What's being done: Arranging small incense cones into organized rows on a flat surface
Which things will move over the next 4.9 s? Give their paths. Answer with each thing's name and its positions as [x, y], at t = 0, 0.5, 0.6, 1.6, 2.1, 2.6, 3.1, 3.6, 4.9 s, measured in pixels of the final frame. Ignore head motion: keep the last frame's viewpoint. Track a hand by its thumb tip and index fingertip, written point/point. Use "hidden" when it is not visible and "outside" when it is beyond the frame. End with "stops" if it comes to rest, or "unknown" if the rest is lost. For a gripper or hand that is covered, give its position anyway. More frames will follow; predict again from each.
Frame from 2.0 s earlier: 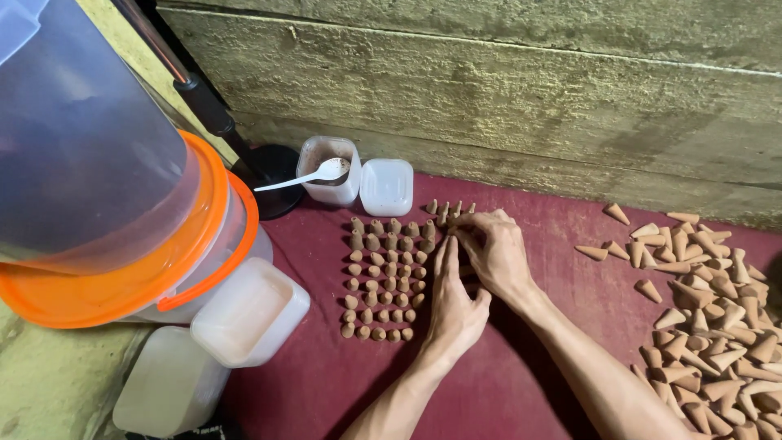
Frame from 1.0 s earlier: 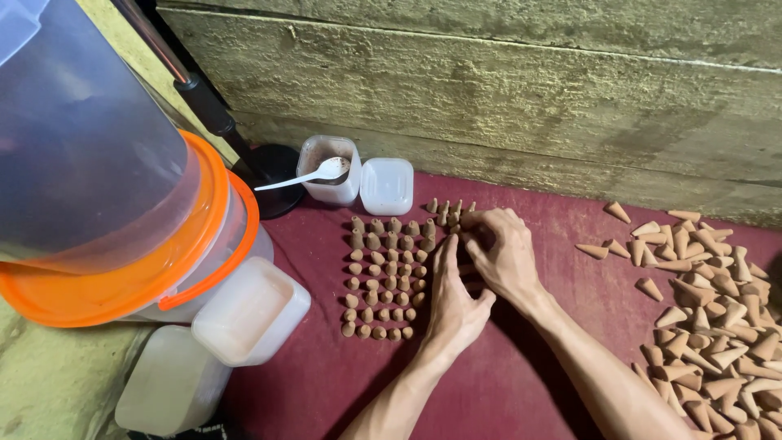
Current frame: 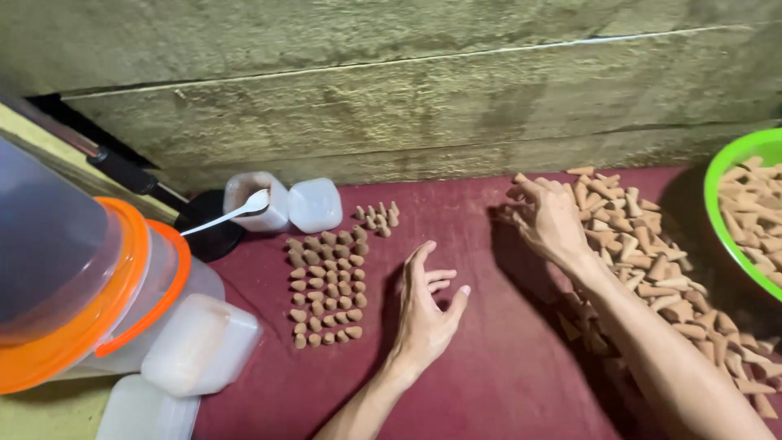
small brown incense cone: hidden hidden hidden [478, 216] [397, 225] [388, 229] [387, 229] stops
left hand: [463, 290]/[432, 245] [555, 213]/[548, 195] [549, 203]/[541, 189] [474, 220]/[476, 210] [398, 248]/[396, 217] [397, 253]/[389, 221] [390, 248]/[379, 219] [388, 254]/[375, 219] [550, 264]/[547, 220]
right hand: [514, 210]/[511, 192] [553, 183]/[548, 187] [551, 185]/[549, 187] [478, 228]/[469, 216] [398, 233]/[397, 219] [391, 232]/[395, 221] [391, 233]/[394, 222] [391, 239]/[401, 222] [554, 215]/[556, 207]

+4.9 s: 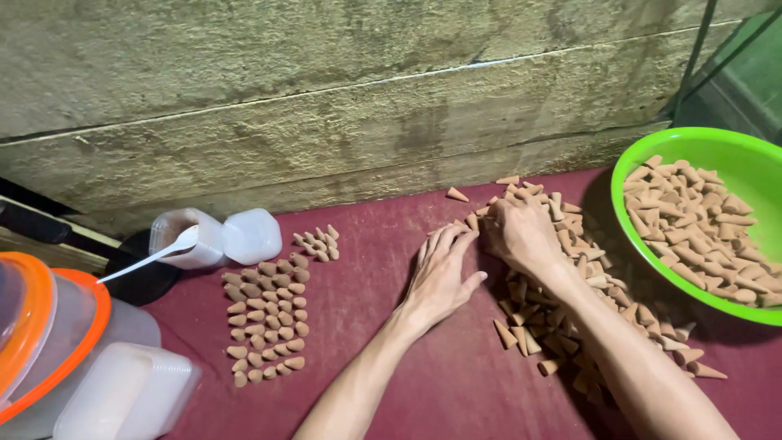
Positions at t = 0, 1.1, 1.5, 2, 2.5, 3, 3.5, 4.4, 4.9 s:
small brown incense cone: hidden hidden hidden hidden hidden hidden hidden [453, 343] outside
left hand: [482, 277]/[477, 234] [338, 306]/[325, 260] [333, 304]/[319, 259] [335, 304]/[323, 259] [355, 307]/[341, 259] [459, 308]/[455, 256] [546, 269]/[542, 249] outside outside
right hand: [492, 226]/[494, 217] [336, 272]/[338, 259] [335, 271]/[340, 259] [331, 272]/[338, 259] [356, 277]/[360, 262] [514, 247]/[510, 235] [562, 262]/[546, 250] [465, 344]/[455, 332] outside/[424, 435]

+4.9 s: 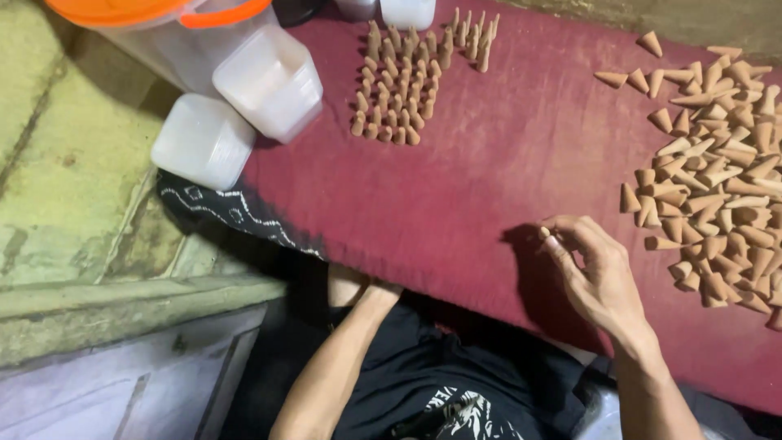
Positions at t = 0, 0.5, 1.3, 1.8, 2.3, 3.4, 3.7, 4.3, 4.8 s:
small brown incense cone: [545, 232] [545, 256] [530, 56] [506, 33] [504, 36] stops
left hand: [436, 319]/[421, 306] [472, 358]/[468, 324] [538, 100]/[520, 41] [531, 94]/[514, 43] [534, 92]/[517, 45] [625, 175]/[644, 146] [724, 175]/[746, 155] [781, 167]/[776, 159] [781, 153]/outside
right hand: [544, 240]/[539, 233] [549, 263]/[541, 253] [523, 64]/[529, 44] [506, 36]/[509, 21] [503, 43]/[507, 24] [680, 129]/[683, 118] outside outside outside

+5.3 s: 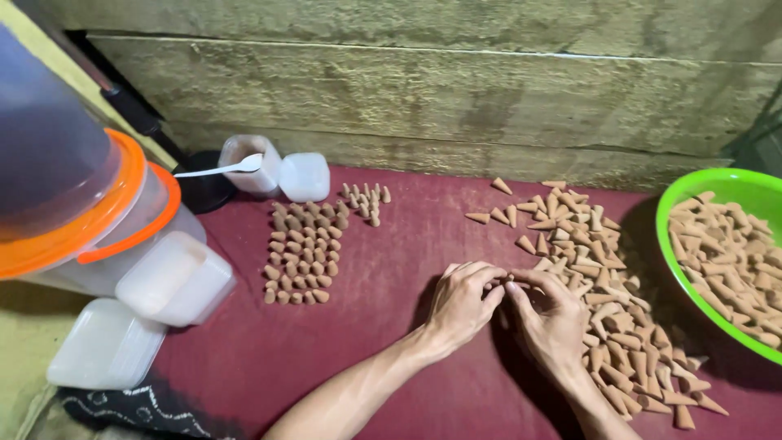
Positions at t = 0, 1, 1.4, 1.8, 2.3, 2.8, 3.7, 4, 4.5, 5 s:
small brown incense cone: [510, 277] [390, 205] stops
small brown incense cone: hidden hidden hidden hidden hidden hidden hidden hidden [503, 261] [441, 242]
left hand: [502, 287]/[507, 277] [407, 256]/[388, 217] [405, 258]/[389, 218] [407, 258]/[390, 219] [419, 254]/[399, 217] [452, 274]/[451, 256] [541, 267]/[539, 266] [535, 264]/[534, 262] [505, 270]/[502, 262] [435, 249]/[431, 239]
right hand: [510, 285]/[511, 274] [385, 206]/[385, 195] [385, 206]/[385, 196] [384, 207]/[385, 197] [402, 205]/[399, 191] [517, 253]/[517, 242] [541, 271]/[545, 269] [549, 273]/[542, 261] [511, 278]/[503, 257] [439, 252]/[435, 232]

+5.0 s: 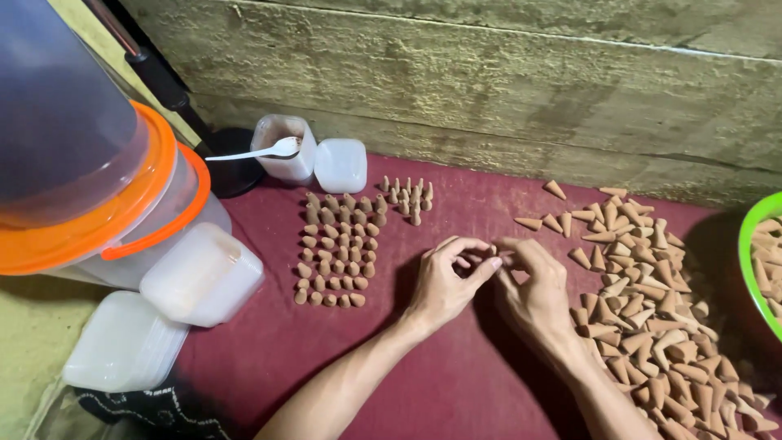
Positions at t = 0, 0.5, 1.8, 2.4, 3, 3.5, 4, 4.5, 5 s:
small brown incense cone: [496, 252] [435, 215] [430, 213] stops
left hand: [495, 262]/[490, 249] [444, 252]/[425, 227] [439, 249]/[411, 228] [442, 249]/[413, 227] [446, 250]/[412, 225] [476, 265]/[473, 256] [577, 311]/[579, 299] [646, 284]/[642, 276] [643, 291]/[638, 278]
right hand: [493, 262]/[492, 241] [432, 220]/[435, 208] [428, 217]/[432, 206] [427, 218]/[433, 205] [429, 222]/[436, 209] [502, 238]/[505, 223] [653, 293]/[665, 287] [652, 293]/[662, 287] [648, 300]/[656, 286]

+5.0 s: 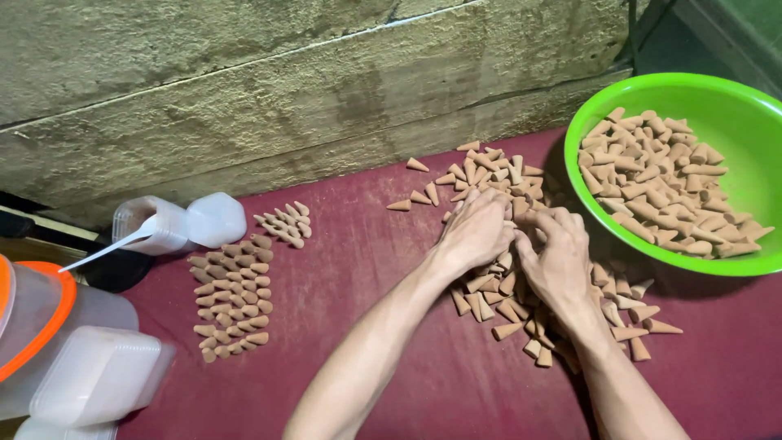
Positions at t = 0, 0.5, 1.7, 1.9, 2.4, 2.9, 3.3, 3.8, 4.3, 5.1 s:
small brown incense cone: hidden [520, 218] [313, 248] [300, 244] stops
left hand: [508, 231]/[505, 220] [509, 226]/[515, 215] [323, 265]/[312, 247] [315, 266]/[302, 247] [315, 268]/[301, 246] [316, 267]/[299, 246] [314, 269]/[291, 252] [315, 269]/[288, 252] [322, 269]/[297, 250] [327, 269]/[297, 254]
right hand: [518, 238]/[519, 222] [521, 226]/[528, 209] [315, 255]/[314, 244] [302, 249]/[301, 239] [300, 247]/[298, 238] [304, 252]/[300, 240] [299, 247]/[300, 237] [301, 247]/[303, 238] [302, 246]/[305, 236] [311, 254]/[311, 231]

